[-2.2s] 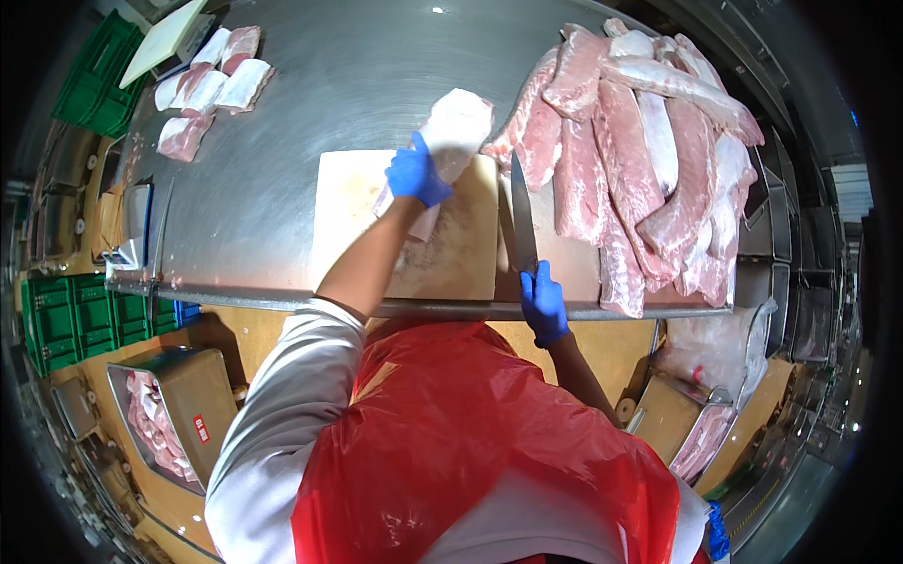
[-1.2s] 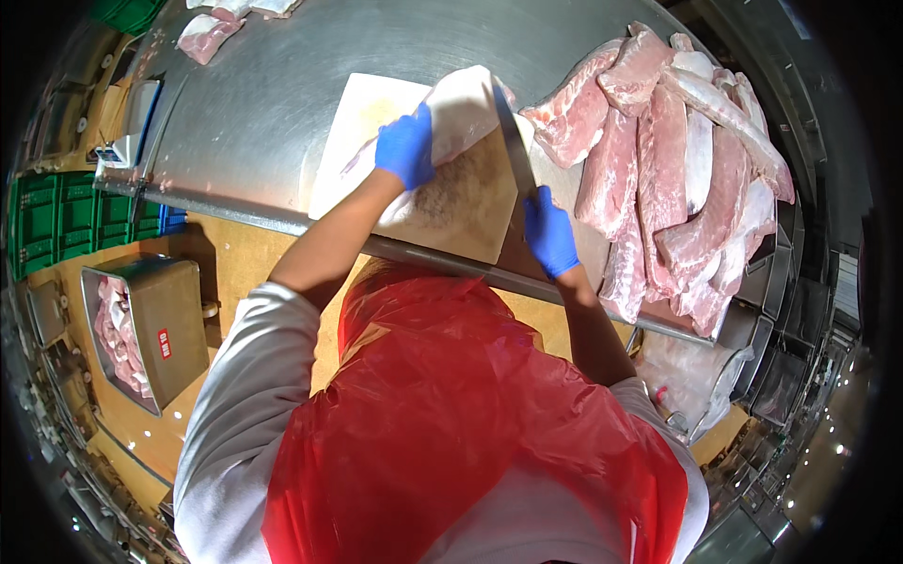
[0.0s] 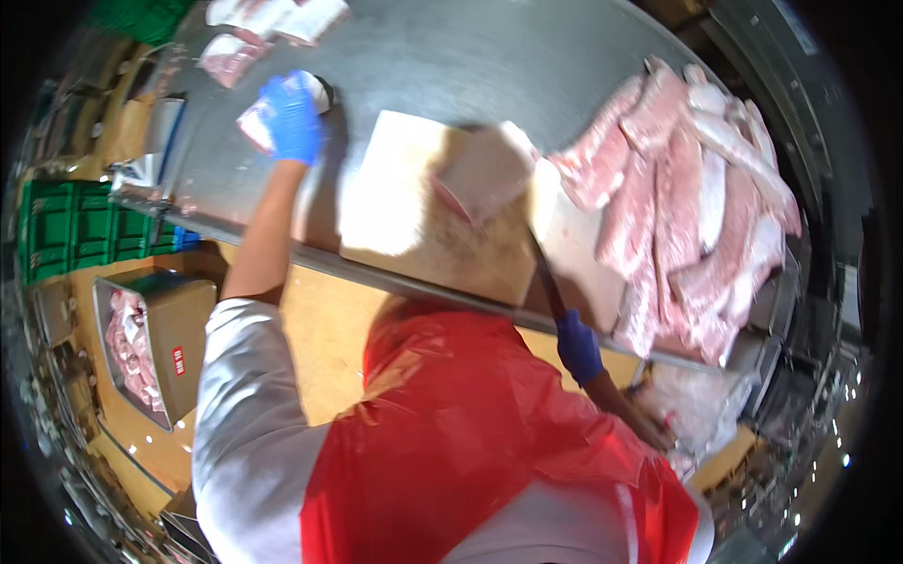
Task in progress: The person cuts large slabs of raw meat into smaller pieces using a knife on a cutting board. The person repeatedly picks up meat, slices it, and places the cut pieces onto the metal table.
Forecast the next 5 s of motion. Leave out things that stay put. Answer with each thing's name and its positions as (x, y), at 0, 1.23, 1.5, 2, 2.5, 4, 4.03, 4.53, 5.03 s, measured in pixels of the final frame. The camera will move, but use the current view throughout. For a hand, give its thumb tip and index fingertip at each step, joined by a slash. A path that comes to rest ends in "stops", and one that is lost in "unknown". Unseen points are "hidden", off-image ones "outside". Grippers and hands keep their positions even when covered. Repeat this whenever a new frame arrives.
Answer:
large knife with black handle: (546, 279) (593, 351) (587, 388) (613, 345) (607, 295) (577, 119) (593, 142) (582, 264) (551, 244)
white-topped cut pork piece: (282, 110) (290, 65) stops
long pork loin slab: hidden (627, 129) (624, 115) (601, 161) (500, 215) (447, 200) (448, 204) (468, 210) (442, 209)
left hand: (334, 116)/(325, 96) (648, 161)/(644, 112) (654, 141)/(646, 92) (581, 203)/(584, 200) (353, 229)/(361, 226) (482, 213)/(460, 198) (494, 220)/(471, 199) (378, 240)/(364, 179) (316, 232)/(302, 175)
right hand: (561, 320)/(563, 319) (564, 378)/(567, 385) (558, 405)/(559, 412) (589, 375)/(587, 380) (600, 331)/(607, 325) (569, 136)/(547, 118) (584, 143)/(561, 123) (576, 298)/(573, 287) (546, 290)/(549, 288)

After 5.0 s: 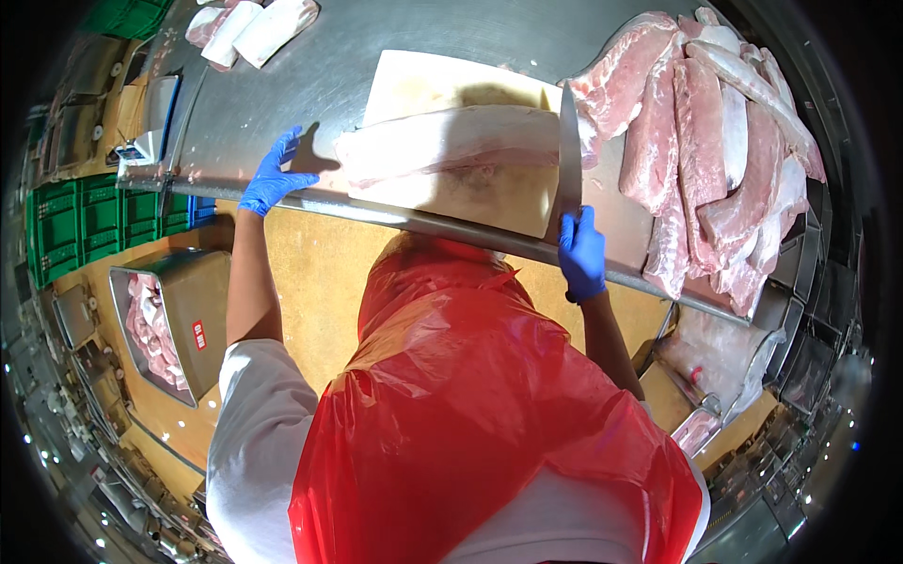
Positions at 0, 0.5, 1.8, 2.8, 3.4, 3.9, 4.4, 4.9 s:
large knife with black handle: (570, 169) (465, 155) (475, 222) (544, 220) (510, 169) (513, 175) (523, 179) (512, 188)
long pork loin slab: (451, 142) (469, 143) (512, 144) (485, 154) (489, 158) (475, 160) (483, 162) (462, 156)
pink rectangular pork piece: hidden hidden (385, 108) (333, 66) stops
left hand: (321, 180)/(302, 127) (385, 167)/(385, 102) (384, 120)/(372, 84) (459, 164)/(471, 96) (453, 192)/(467, 125) (424, 185)/(427, 108) (488, 184)/(483, 124) (477, 160)/(478, 118)
right hand: (570, 219)/(573, 216) (474, 221)/(473, 214) (493, 284)/(497, 277) (536, 281)/(544, 283) (515, 237)/(519, 238) (516, 239)/(521, 241) (524, 242)/(530, 242) (521, 237)/(523, 218)

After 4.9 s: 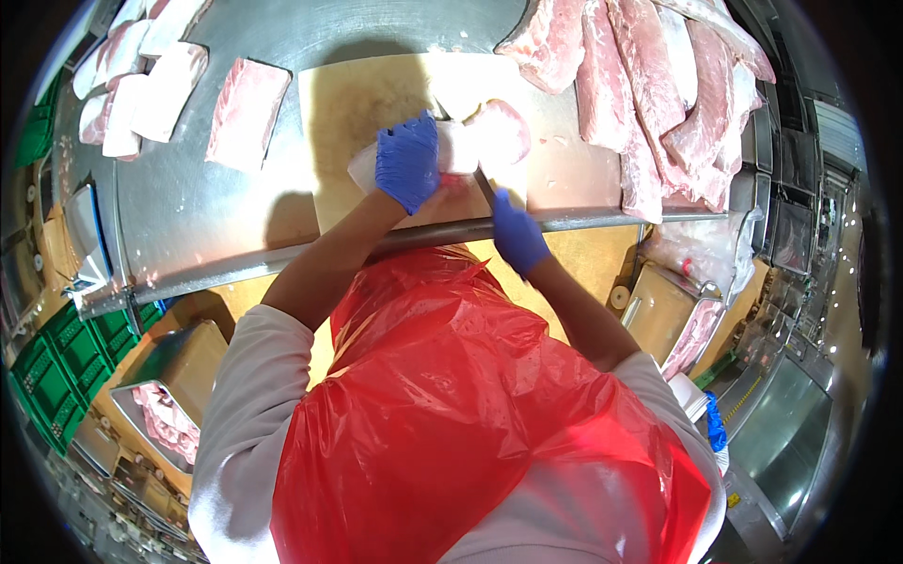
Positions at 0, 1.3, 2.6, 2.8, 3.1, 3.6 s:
large knife with black handle: (477, 172) (541, 140) (609, 298) (629, 276) (619, 257) (510, 156)
long pork loin slab: (416, 155) (195, 106) stops
small rounded pork end piece: (498, 134) (153, 354) hidden hidden hidden hidden
long pork loin slab: (545, 42) hidden (564, 18) (562, 4) (518, 60) (457, 134)
left hand: (435, 157)/(423, 113) (135, 365)/(131, 342) (549, 51)/(533, 53) (545, 18)/(530, 20) (468, 88)/(467, 87) (332, 174)/(291, 157)
right hand: (501, 218)/(497, 198) (544, 181)/(550, 179) (585, 313)/(584, 317) (605, 291)/(603, 295) (596, 273)/(594, 277) (524, 213)/(526, 203)

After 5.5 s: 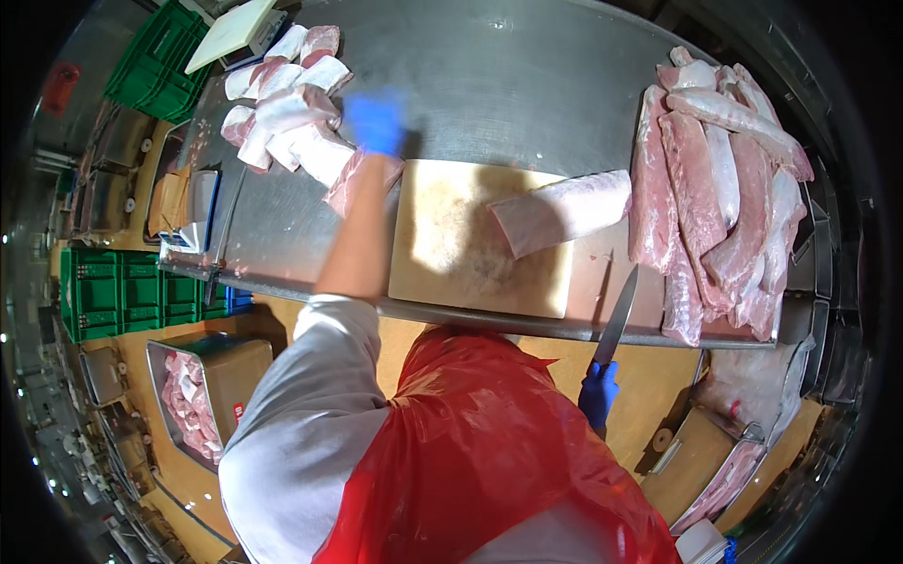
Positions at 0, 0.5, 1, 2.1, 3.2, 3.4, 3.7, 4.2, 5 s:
large knife with black handle: (615, 324) (623, 295) (539, 275) (593, 322) (611, 303) (626, 335) (633, 383) (678, 350) (679, 389)
cream cutting board: (483, 237) (483, 237) (483, 237) (483, 237) (483, 236) (483, 238) (497, 241) (553, 244) (553, 244)
long pork loin slab: (562, 211) (565, 194) (527, 230) (221, 197) stops
thick cut pork piece: hidden hidden hidden (316, 92) (361, 97) stops
curved pork loin slab: (748, 211) (748, 211) (748, 211) (748, 211) (748, 211) (748, 211) (748, 211) (741, 214) (726, 220)
left hand: (412, 119)/(410, 119) (545, 231)/(542, 186) (500, 281)/(481, 213) (377, 117)/(352, 106) (420, 205)/(404, 169) (439, 206)/(396, 163) (459, 215)/(420, 171) (644, 229)/(635, 189) (669, 203)/(675, 207)
right hand: (595, 362)/(599, 367) (604, 341)/(608, 346) (555, 334)/(555, 332) (586, 366)/(590, 367) (587, 346)/(593, 351) (598, 369)/(602, 376) (604, 402)/(605, 409) (655, 375)/(656, 378) (659, 404)/(655, 408)

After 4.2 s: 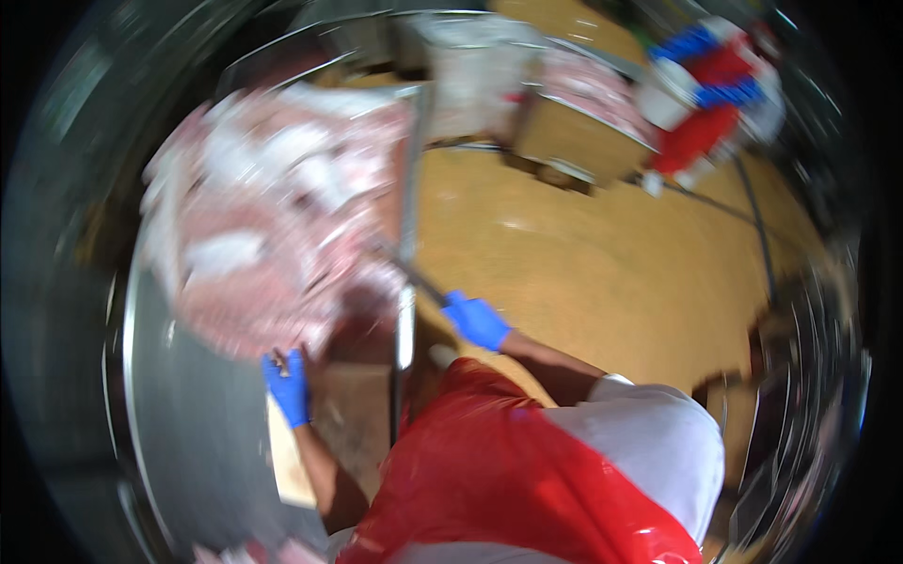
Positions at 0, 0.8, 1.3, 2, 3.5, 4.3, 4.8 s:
large knife with black handle: (419, 282) (471, 254) (370, 301) (343, 351) (346, 437) (273, 445) (346, 335)
curved pork loin slab: (254, 247) (238, 329) (294, 485) (293, 516) (293, 516) (277, 452) (264, 431)
cut pork end piece: hidden hidden hidden hidden (352, 475) (343, 540) (347, 531)
left hand: (296, 352)/(265, 356) (256, 357)/(262, 337) (331, 476)/(335, 450) (325, 491)/(316, 495) (368, 490)/(353, 505) (317, 421)/(296, 454) (339, 544)/(334, 548)
right hand: (448, 311)/(454, 303) (488, 284)/(495, 284) (404, 324)/(409, 318) (383, 360)/(391, 353) (358, 421)/(363, 410) (301, 402)/(290, 402) (376, 340)/(377, 336)

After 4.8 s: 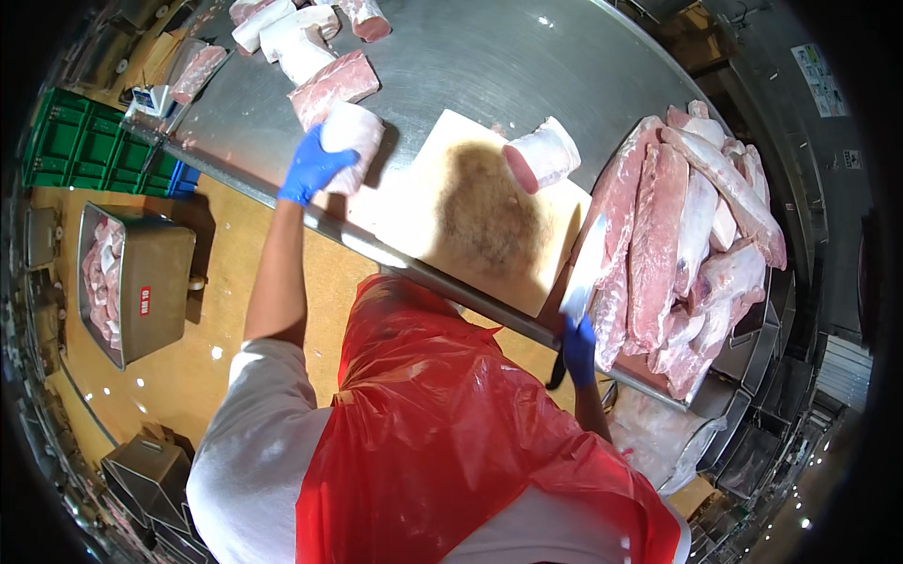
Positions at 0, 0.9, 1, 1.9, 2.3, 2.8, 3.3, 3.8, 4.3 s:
large knife with black handle: (580, 286) (460, 161) (474, 177) (56, 199) (194, 213) (614, 230) (584, 428) (604, 419) (690, 268)
curved pork loin slab: (542, 155) (421, 189) (427, 196) (38, 250) hidden hidden hidden hidden hidden
cut pork end piece: (359, 162) (389, 192) (394, 192) (87, 244) hidden hidden hidden hidden hidden
white-topped cut pork piece: (350, 144) (366, 179) (364, 185) (60, 265) hidden hidden hidden hidden hidden
left hand: (358, 154)/(344, 137) (357, 175)/(366, 167) (354, 182)/(368, 172) (60, 287)/(62, 271) (235, 384)/(238, 384) (286, 107)/(290, 100) (649, 269)/(627, 257) (651, 277)/(617, 241) (644, 257)/(614, 225)
right hand: (566, 314)/(564, 312) (451, 175)/(446, 175) (456, 192)/(450, 189) (51, 197)/(51, 201) (207, 228)/(205, 229) (580, 274)/(576, 276) (561, 432)/(557, 429) (580, 419)/(575, 417) (681, 282)/(675, 273)

